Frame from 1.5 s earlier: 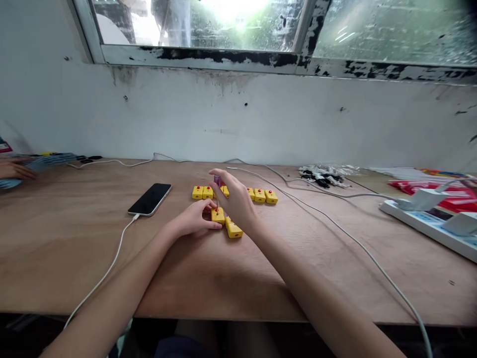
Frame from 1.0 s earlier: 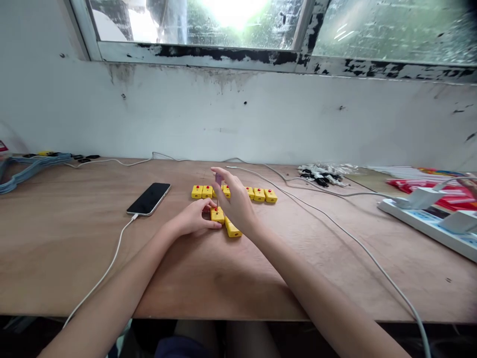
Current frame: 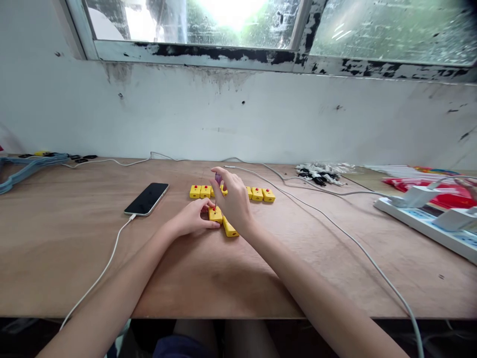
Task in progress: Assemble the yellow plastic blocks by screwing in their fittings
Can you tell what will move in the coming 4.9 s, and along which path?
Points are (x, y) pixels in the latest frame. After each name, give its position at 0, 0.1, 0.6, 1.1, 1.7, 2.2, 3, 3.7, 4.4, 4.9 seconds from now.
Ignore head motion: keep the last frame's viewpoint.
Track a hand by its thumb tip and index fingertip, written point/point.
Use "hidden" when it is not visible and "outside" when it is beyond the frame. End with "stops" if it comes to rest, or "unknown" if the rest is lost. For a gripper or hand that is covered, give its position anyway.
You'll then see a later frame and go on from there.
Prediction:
purple-handled screwdriver: (218, 185) (222, 184) (221, 185) (224, 185) (224, 186) (268, 215) (264, 221) stops
yellow plastic block: (215, 215) (216, 213) (216, 215) (216, 215) (215, 215) (215, 213) (172, 175) (188, 190) stops
yellow plastic block: (230, 228) (230, 228) (230, 228) (230, 228) (230, 228) (230, 228) (278, 191) (277, 195) hidden hidden
left hand: (221, 225)/(216, 210) (221, 226)/(215, 211) (221, 226)/(215, 212) (221, 226)/(215, 210) (220, 226)/(215, 211) (219, 226)/(215, 210) (183, 182)/(170, 171) (195, 195)/(186, 181) (192, 196)/(194, 190) (227, 192)/(220, 184)
right hand: (214, 180)/(210, 172) (217, 179)/(214, 171) (220, 181)/(217, 170) (221, 182)/(222, 169) (220, 184)/(221, 174) (268, 214)/(265, 219) (275, 199)/(275, 190) (278, 201)/(277, 190) (267, 199)/(266, 191) (263, 198)/(261, 189)

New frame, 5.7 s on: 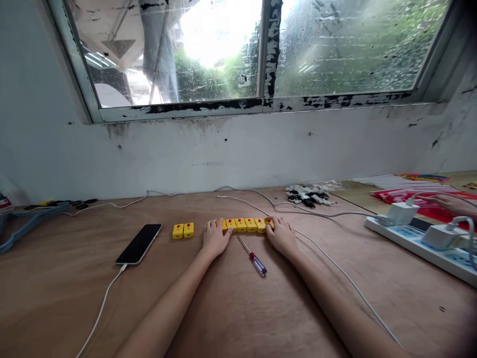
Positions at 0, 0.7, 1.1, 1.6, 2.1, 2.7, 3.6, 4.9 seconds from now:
purple-handled screwdriver: (253, 259) (253, 259) (253, 259) (253, 259) (253, 259) (252, 260) (257, 216) (253, 221)
yellow plastic block: (177, 232) (177, 232) (177, 232) (177, 232) (177, 232) (188, 238) (217, 270) (214, 267)
yellow plastic block: (269, 224) (272, 224) (272, 224) (270, 238) (262, 234) (274, 231) stops
yellow plastic block: (189, 230) (189, 230) (189, 230) (189, 230) (189, 230) (197, 239) (230, 266) (229, 266)
yellow plastic block: (223, 226) (227, 227) (228, 226) (225, 232) (229, 226) (233, 219) stops
yellow plastic block: (231, 225) (235, 225) (234, 225) (230, 226) (235, 217) (240, 214) stops
yellow plastic block: (241, 225) (245, 225) (244, 225) (240, 223) (242, 215) (245, 222) stops
yellow plastic block: (261, 226) (265, 225) (265, 226) (262, 231) (253, 230) (265, 237) stops
left hand: (230, 227)/(222, 219) (233, 229)/(227, 222) (232, 232)/(227, 222) (232, 233)/(226, 230) (245, 230)/(241, 219) (199, 245)/(202, 235) (235, 275)/(231, 255) (291, 350)/(292, 310)
right hand: (270, 225)/(266, 221) (263, 224)/(268, 222) (263, 223)/(268, 223) (260, 238)/(267, 235) (251, 234)/(253, 221) (262, 280)/(250, 279) (249, 214)/(254, 214) (249, 217)/(247, 219)

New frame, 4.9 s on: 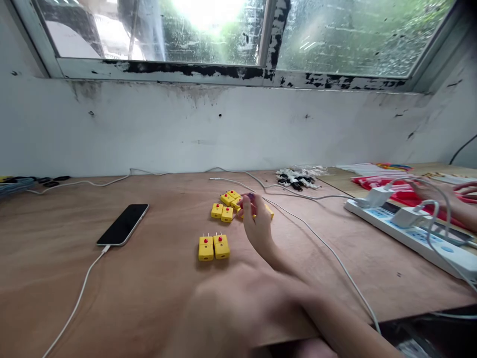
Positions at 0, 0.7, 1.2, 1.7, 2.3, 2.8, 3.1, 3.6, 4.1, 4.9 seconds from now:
purple-handled screwdriver: (246, 202) (233, 221) (227, 221) (229, 220) (229, 219) (229, 219) (230, 218) (234, 223) (231, 220) (231, 219)
left hand: (283, 323)/(284, 286) (220, 261)/(219, 240) (222, 260)/(220, 241) (222, 260)/(221, 240) (221, 260)/(220, 240) (222, 260)/(221, 240) (222, 260)/(221, 241) (221, 261)/(222, 239) stops
right hand: (243, 198)/(240, 200) (235, 209)/(226, 210) (224, 215)/(221, 202) (229, 207)/(225, 207) (224, 212)/(221, 207) (226, 211)/(224, 202) (227, 211)/(227, 204) (232, 210)/(235, 209) (234, 208)/(229, 200) (226, 212)/(229, 201)

